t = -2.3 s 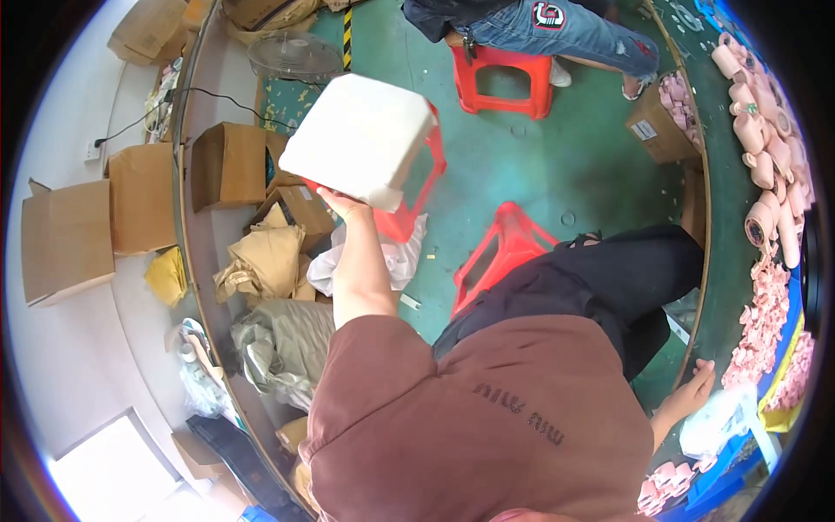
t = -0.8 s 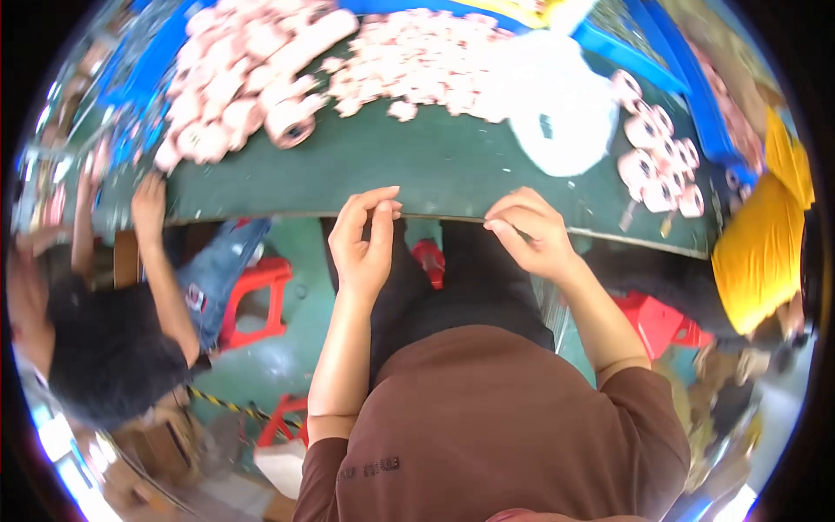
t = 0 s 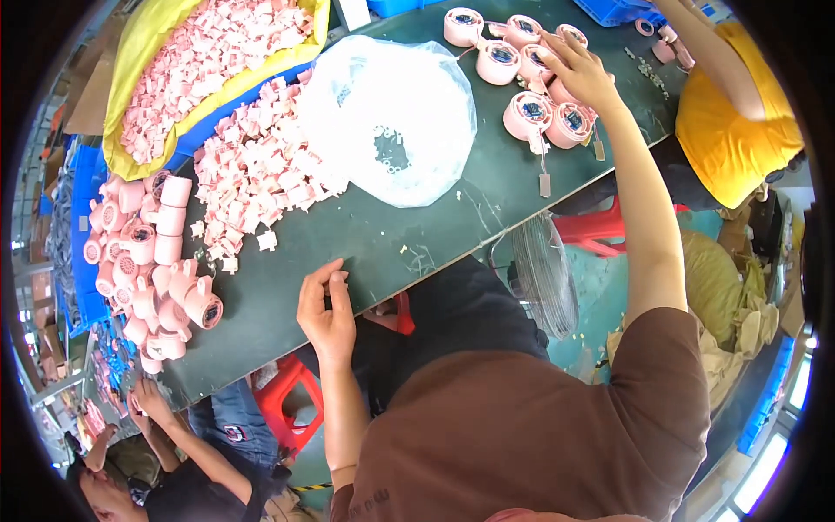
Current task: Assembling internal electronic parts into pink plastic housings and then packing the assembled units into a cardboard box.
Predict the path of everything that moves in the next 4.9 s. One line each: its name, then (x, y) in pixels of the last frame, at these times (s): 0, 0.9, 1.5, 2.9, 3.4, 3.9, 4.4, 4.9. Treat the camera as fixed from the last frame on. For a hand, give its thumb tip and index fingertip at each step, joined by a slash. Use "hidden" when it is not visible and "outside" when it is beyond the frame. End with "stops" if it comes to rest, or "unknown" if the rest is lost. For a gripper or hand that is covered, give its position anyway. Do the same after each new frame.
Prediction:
pink housing with wired circuit board: (569, 124) (534, 150) (568, 92) (348, 289) (352, 291) (343, 290) (348, 307) (376, 302)
small pink plastic cover: hidden hidden hidden hidden hidden hidden (298, 287) (346, 284)
left hand: (336, 276)/(339, 265) (345, 273)/(346, 261) (343, 274)/(344, 260) (341, 296)/(326, 283) (319, 307)/(318, 294) (316, 300)/(313, 296) (294, 311)/(310, 294) (348, 290)/(364, 279)
right hand: (540, 58)/(546, 34) (532, 180)/(522, 128) (595, 89)/(554, 84) (329, 302)/(331, 289) (335, 295)/(330, 287) (280, 228)/(279, 215) (313, 292)/(285, 269) (385, 286)/(342, 280)

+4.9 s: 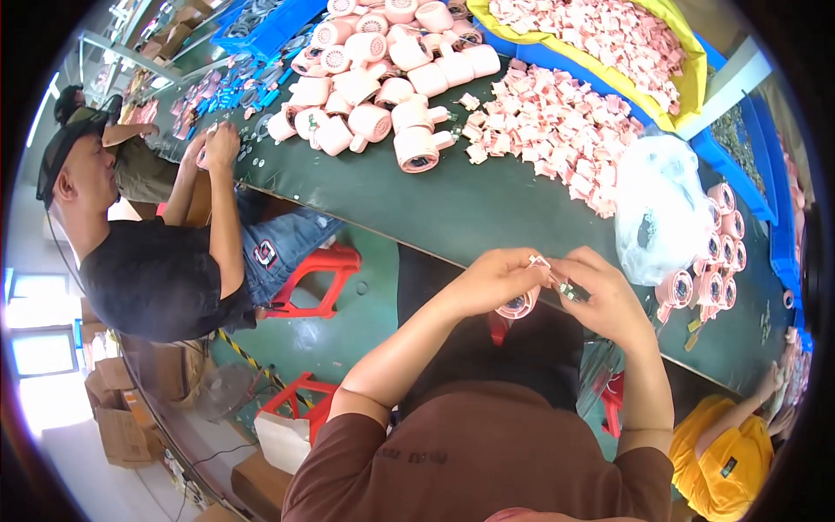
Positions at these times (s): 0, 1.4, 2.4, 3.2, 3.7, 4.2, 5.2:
pink housing with wired circuit board: (518, 295) (528, 247) (532, 263) (526, 267) (523, 267) (455, 168) hidden
pink housing with wired circuit board: (673, 290) (673, 290) (673, 290) (673, 290) (673, 290) (667, 290) (653, 291)
small pink plastic cover: (548, 266) (529, 243) (543, 256) hidden hidden hidden hidden
left hand: (543, 270)/(550, 275) (531, 256)/(531, 235) (539, 265)/(540, 252) (535, 267)/(534, 247) (536, 264)/(536, 247) (471, 178)/(443, 151) (548, 307)/(566, 266)
right hand: (567, 295)/(553, 261) (529, 262)/(538, 240) (658, 220)/(658, 215) (548, 257)/(544, 250) (553, 254)/(546, 246) (636, 274)/(634, 261) (671, 295)/(674, 261)

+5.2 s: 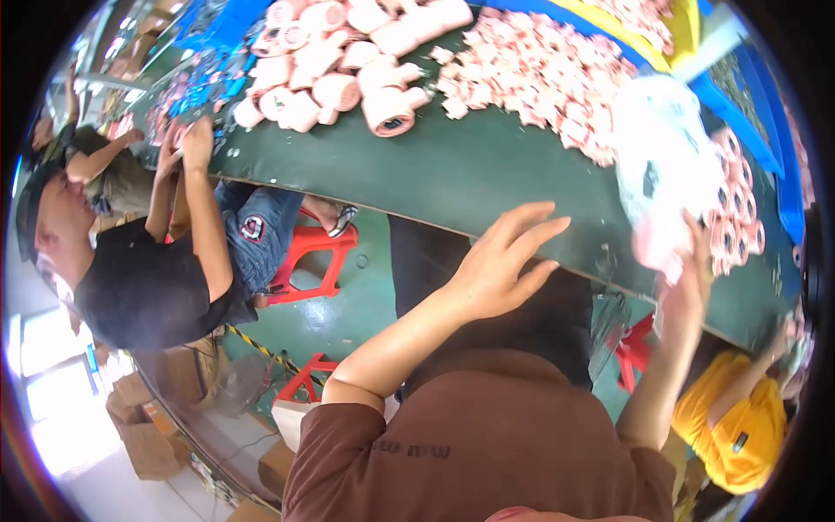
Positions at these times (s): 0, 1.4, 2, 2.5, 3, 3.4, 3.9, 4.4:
pink housing with wired circuit board: (661, 244) (503, 230) (488, 232) (487, 236) (500, 224) (516, 209) (518, 239) (515, 249)
small pink plastic cover: hidden hidden hidden hidden hidden (562, 140) (564, 184) (540, 219)
left hand: (547, 268)/(562, 222) (496, 214)/(500, 205) (497, 211)/(491, 203) (492, 207)/(490, 203) (500, 188)/(506, 190) (526, 175)/(528, 173) (524, 199)/(537, 197) (524, 212)/(531, 220)
right hand: (682, 248)/(681, 210) (521, 219)/(525, 212) (531, 185)/(530, 180) (560, 124)/(561, 114) (580, 153)/(580, 141) (574, 144)/(569, 132) (568, 197)/(564, 176) (554, 238)/(539, 211)

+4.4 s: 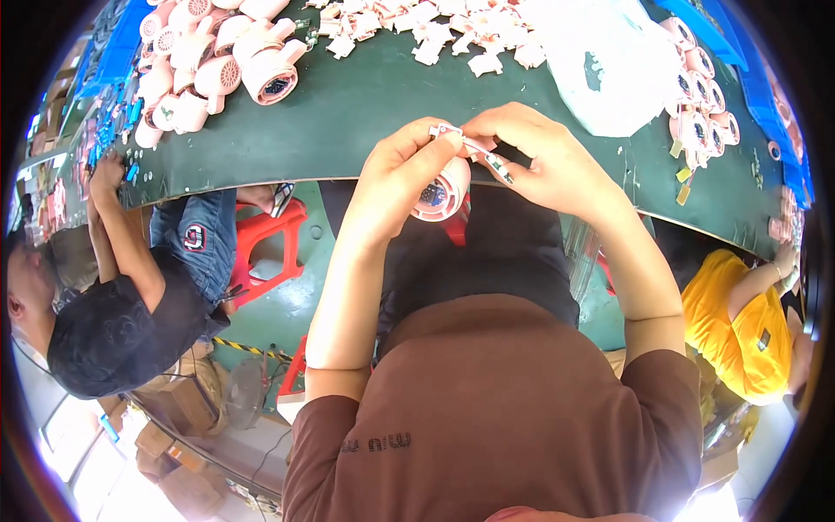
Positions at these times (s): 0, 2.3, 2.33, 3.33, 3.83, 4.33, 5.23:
pink housing with wired circuit board: (441, 183) (428, 172) (434, 173) (468, 147) (472, 149) (470, 152) (471, 162)
small pink plastic cover: (471, 141) (421, 122) (427, 123) (477, 134) (480, 139) hidden hidden
left hand: (449, 137)/(460, 144) (398, 122)/(435, 121) (404, 123)/(438, 121) (473, 149)/(470, 134) (478, 156)/(472, 134) (477, 155)/(462, 135) (479, 154)/(471, 144)
right hand: (494, 158)/(467, 132) (468, 129)/(461, 113) (469, 132)/(464, 117) (605, 65)/(604, 61) (525, 127)/(514, 112) (492, 150)/(481, 137) (496, 137)/(484, 130)

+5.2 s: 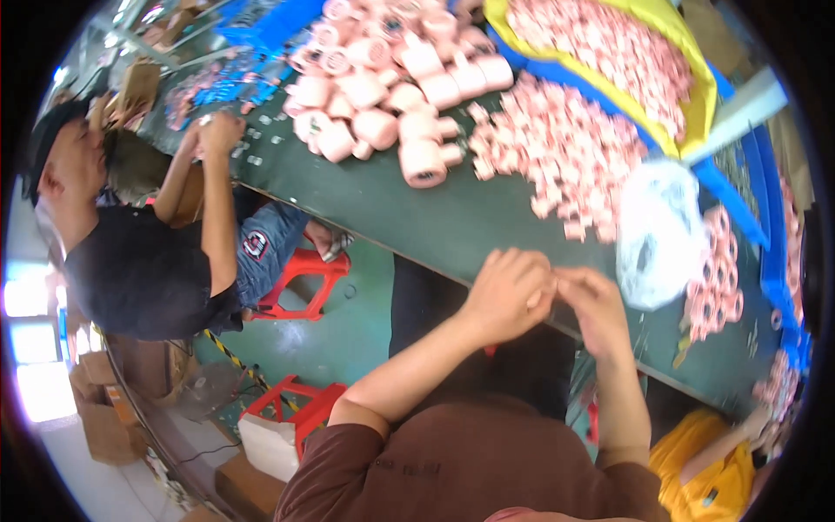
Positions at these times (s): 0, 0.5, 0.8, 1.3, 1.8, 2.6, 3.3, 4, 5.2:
pink housing with wired circuit board: (539, 295) (533, 281) (498, 245) (394, 14) hidden hidden hidden hidden hidden
pink housing with wired circuit board: (703, 311) (703, 311) (703, 311) (703, 311) (703, 311) (687, 304) (517, 282) (516, 281) (504, 289)
small pink plastic cover: hidden (543, 273) (504, 227) hidden hidden hidden hidden hidden hidden
left hand: (546, 291)/(547, 283) (537, 292)/(543, 266) (507, 262)/(492, 224) (426, 32)/(398, 13) (523, 263)/(536, 252) (541, 280)/(550, 263) (513, 297)/(528, 260) (520, 274)/(517, 265) (508, 263)/(507, 259)
right hand: (563, 283)/(555, 274) (558, 273)/(549, 265) (602, 287)/(592, 278) (675, 312)/(667, 307) (691, 316)/(714, 303) (660, 310)/(699, 287) (558, 284)/(560, 276) (537, 276)/(539, 272) (634, 243)/(637, 238)

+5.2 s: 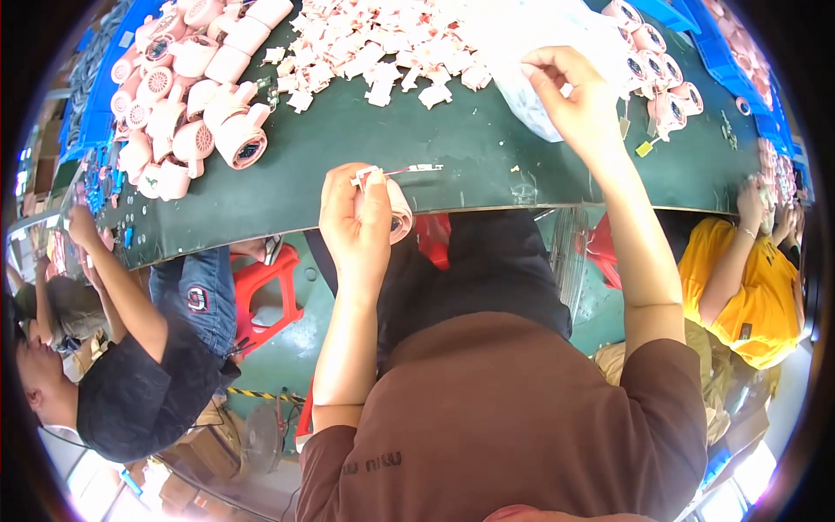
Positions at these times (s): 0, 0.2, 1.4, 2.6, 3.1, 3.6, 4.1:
pink housing with wired circuit board: (388, 209) (390, 204) (433, 201) (398, 178) (393, 193) (410, 186) (427, 187)
small pink plastic cover: (476, 77) (471, 77) hidden (398, 176) (392, 181) (423, 171) (435, 173)
left hand: (378, 179)/(376, 175) (381, 173)/(379, 171) (433, 198)/(429, 184) (396, 188)/(397, 165) (407, 188)/(399, 168) (425, 180)/(412, 160) (436, 181)/(426, 167)
right hand: (519, 76)/(519, 68) (481, 86)/(471, 68) (434, 162)/(420, 137) (407, 198)/(402, 165) (425, 198)/(414, 172) (547, 74)/(548, 70) (513, 116)/(504, 104)

